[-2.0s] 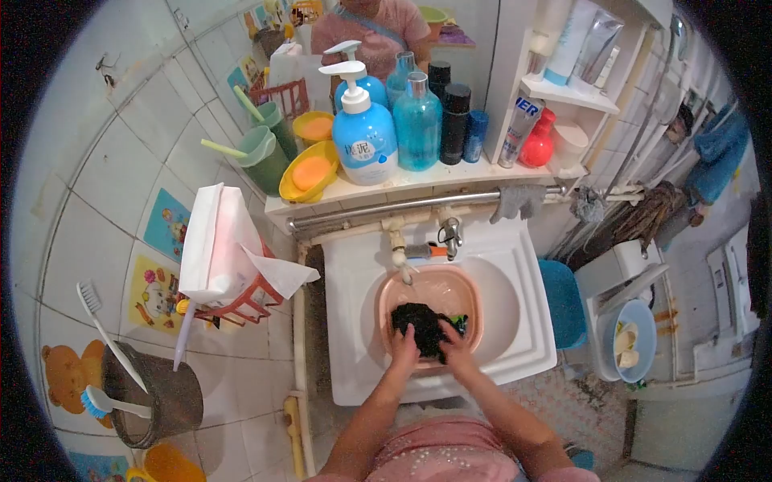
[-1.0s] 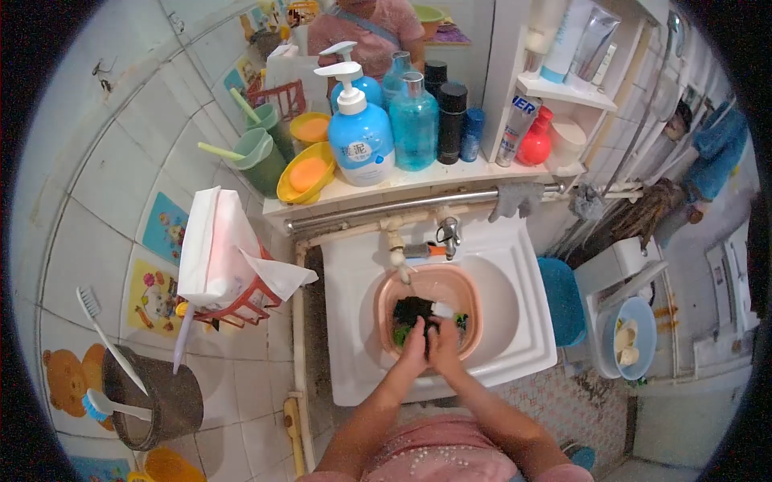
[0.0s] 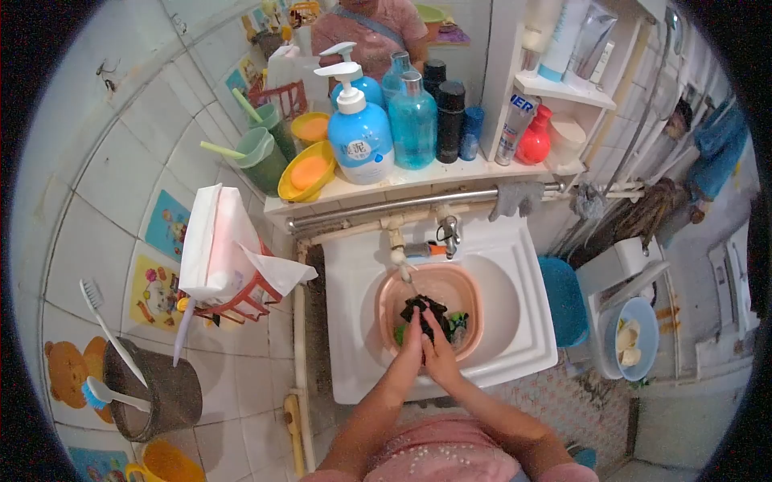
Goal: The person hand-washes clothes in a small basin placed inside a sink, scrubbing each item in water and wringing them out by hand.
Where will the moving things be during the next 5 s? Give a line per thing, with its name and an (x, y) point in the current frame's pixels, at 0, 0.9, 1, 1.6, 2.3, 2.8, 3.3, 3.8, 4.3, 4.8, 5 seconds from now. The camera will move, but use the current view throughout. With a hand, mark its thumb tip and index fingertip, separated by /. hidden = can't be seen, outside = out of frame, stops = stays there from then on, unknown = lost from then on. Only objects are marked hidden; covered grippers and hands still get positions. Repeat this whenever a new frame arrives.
black garment: (423, 313) (443, 311) (438, 317) (445, 304) (436, 318) (424, 324) (425, 310) (432, 325) (432, 321) (433, 324) (439, 328)
left hand: (415, 306)/(429, 306) (446, 332)/(425, 306) (458, 344)/(444, 316) (434, 297)/(438, 291) (405, 293)/(419, 291) (413, 312)/(430, 310) (411, 302)/(427, 297) (431, 341)/(429, 313) (434, 347)/(435, 324) (431, 331)/(433, 318) (437, 318)/(439, 311)
right hand: (428, 333)/(430, 311) (468, 311)/(455, 309) (467, 308)/(446, 310) (463, 314)/(485, 269) (461, 307)/(463, 294) (424, 338)/(430, 312) (423, 329)/(421, 311) (454, 334)/(451, 308) (435, 347)/(437, 321) (444, 343)/(445, 317) (448, 336)/(456, 316)

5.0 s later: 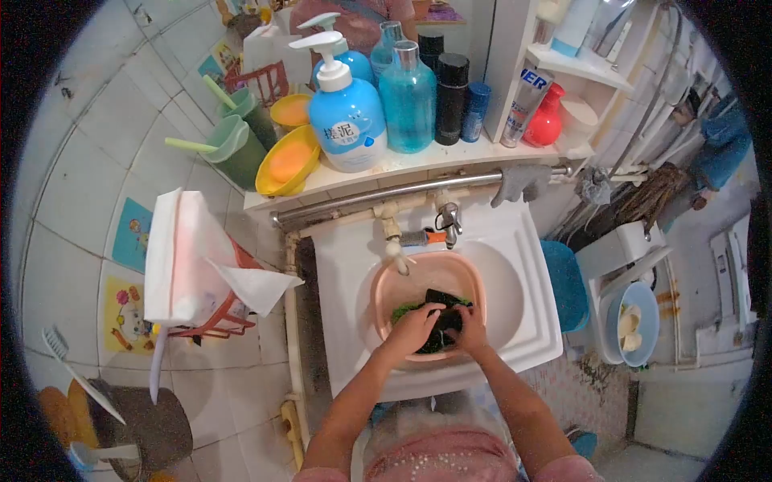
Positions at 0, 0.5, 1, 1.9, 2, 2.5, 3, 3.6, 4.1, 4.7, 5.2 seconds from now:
black garment: (440, 323) (436, 322) (433, 311) (425, 315) (423, 310) (438, 316) (433, 322) (437, 323) (436, 324) (438, 325) (446, 319)
left hand: (438, 315)/(441, 307) (404, 304)/(401, 290) (429, 331)/(429, 310) (424, 298)/(423, 294) (418, 306)/(419, 300) (430, 311)/(446, 314) (415, 293)/(413, 267) (407, 309)/(402, 291) (425, 334)/(435, 310) (427, 326)/(428, 309) (460, 308)/(462, 273)
right hand: (450, 330)/(458, 308) (460, 305)/(467, 303) (432, 332)/(430, 306) (426, 323)/(435, 302) (424, 318)/(429, 300) (442, 313)/(456, 299) (451, 306)/(454, 297) (474, 303)/(474, 287) (449, 334)/(445, 309) (458, 324)/(461, 309) (448, 306)/(453, 275)

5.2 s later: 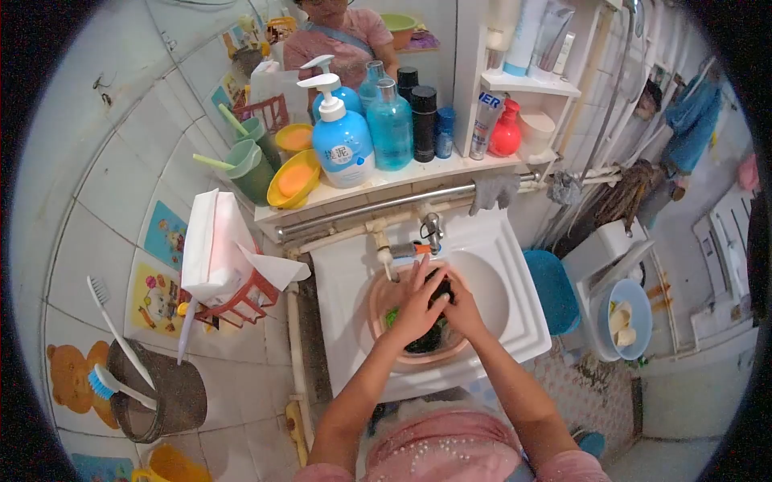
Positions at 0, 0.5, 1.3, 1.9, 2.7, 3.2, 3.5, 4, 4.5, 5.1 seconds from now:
black garment: (433, 311) (456, 287) (447, 307) (429, 303) (436, 307) (449, 320) (446, 310) (432, 315) (441, 333) (445, 333)
left hand: (444, 300)/(443, 269) (429, 313)/(418, 282) (435, 305)/(445, 320) (441, 299)/(440, 304) (441, 303)/(432, 293) (459, 317)/(458, 324) (458, 335)/(445, 328) (435, 315)/(433, 322) (458, 339)/(447, 340) (458, 339)/(442, 322)
right hand: (434, 300)/(437, 274) (482, 279)/(488, 270) (449, 313)/(455, 300) (458, 323)/(453, 302) (445, 327)/(434, 334) (455, 289)/(456, 283) (444, 302)/(448, 291) (447, 304)/(454, 283) (444, 301)/(446, 297) (447, 311)/(451, 304)

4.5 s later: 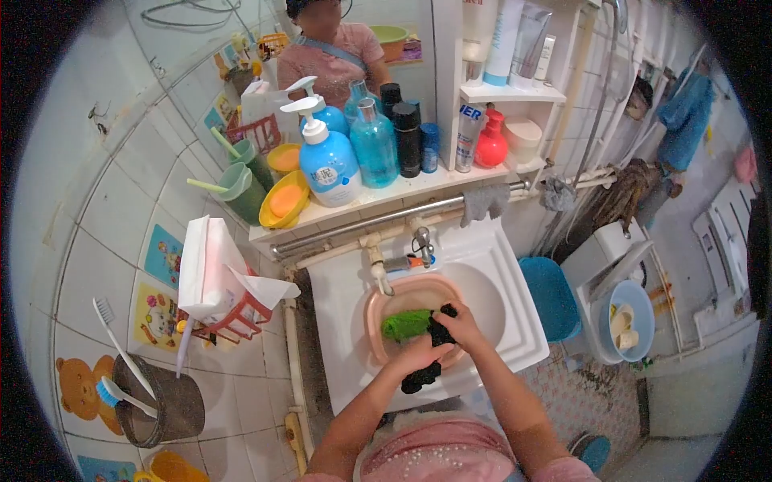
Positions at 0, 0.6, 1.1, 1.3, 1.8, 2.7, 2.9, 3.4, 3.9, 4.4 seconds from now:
black garment: (434, 345) (440, 344) (517, 335) (533, 336) stops
small grey-pink garment: (428, 346) (428, 346) (428, 346) (428, 346) (428, 346) (428, 346) (428, 346) (426, 348) (422, 325) (421, 323)
left hand: (451, 350)/(441, 351) (451, 350)/(436, 334) (501, 349)/(496, 333) (516, 345)/(515, 332) (513, 343)/(509, 332) (442, 334)/(420, 314) (419, 344)/(407, 322) (414, 342)/(415, 340) (405, 317)/(402, 317) (398, 323)/(394, 324)
right hand: (436, 314)/(438, 309) (441, 322)/(446, 315) (538, 317)/(541, 320) (556, 321)/(560, 324) (556, 325)/(559, 328) (464, 313)/(495, 286) (429, 336)/(448, 304) (432, 358)/(443, 338) (441, 328)/(441, 323) (448, 314)/(448, 307)

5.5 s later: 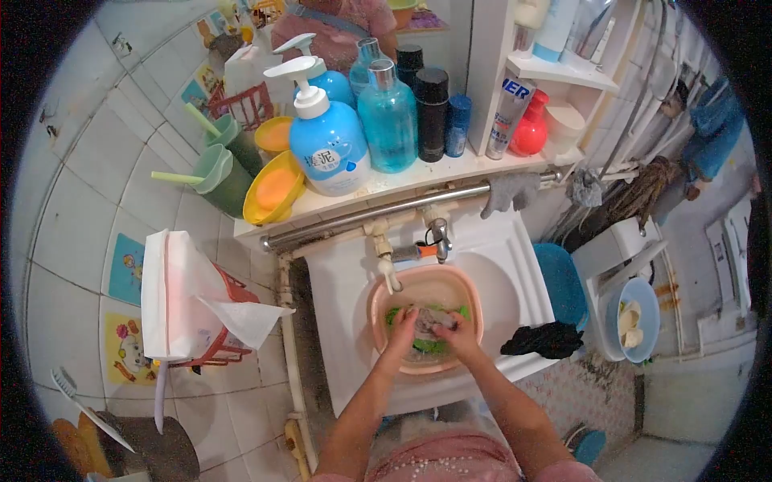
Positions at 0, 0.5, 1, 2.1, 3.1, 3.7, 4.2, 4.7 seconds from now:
small grey-pink garment: (432, 324) (430, 325) (421, 345) (434, 332) (420, 334) (433, 330) (436, 336) (444, 326)
left hand: (417, 308)/(420, 308) (417, 320)/(421, 311) (412, 330)/(418, 324) (427, 332)/(434, 323) (415, 320)/(426, 315) (420, 342)/(424, 323) (422, 352)/(425, 329) (430, 334)/(426, 317)
right hand: (433, 330)/(436, 318) (434, 326)/(436, 310) (428, 344)/(425, 332) (445, 337)/(448, 313) (417, 345)/(420, 324) (445, 343)/(444, 328) (455, 338)/(454, 338) (461, 338)/(460, 309)

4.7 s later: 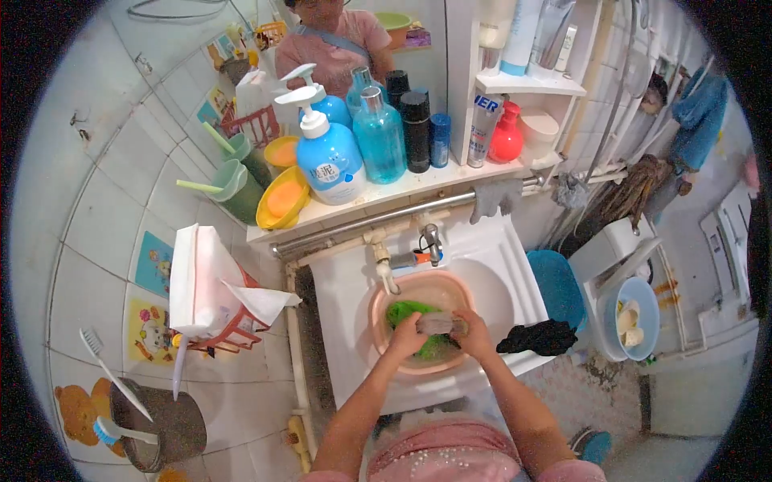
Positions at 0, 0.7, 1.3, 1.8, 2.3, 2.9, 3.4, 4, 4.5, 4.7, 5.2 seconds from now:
small grey-pink garment: (439, 324) (440, 329) (445, 332) (442, 324) (441, 328) (443, 331) (475, 324) (553, 313) (542, 314) stops
left hand: (427, 333)/(423, 317) (424, 317)/(436, 324) (450, 348)/(441, 324) (436, 332)/(428, 319) (428, 336)/(428, 331) (423, 331)/(424, 327) (472, 336)/(467, 309) (519, 314)/(520, 307) (517, 328)/(516, 316) (510, 324)/(509, 313) (466, 319)/(454, 302)
right hand: (456, 336)/(454, 309) (435, 334)/(442, 319) (443, 329)/(441, 313) (446, 344)/(437, 315) (444, 334)/(442, 322) (425, 347)/(424, 345) (476, 329)/(478, 310) (571, 318)/(577, 303) (558, 314)/(559, 302) (556, 316)/(562, 299) (483, 318)/(490, 293)

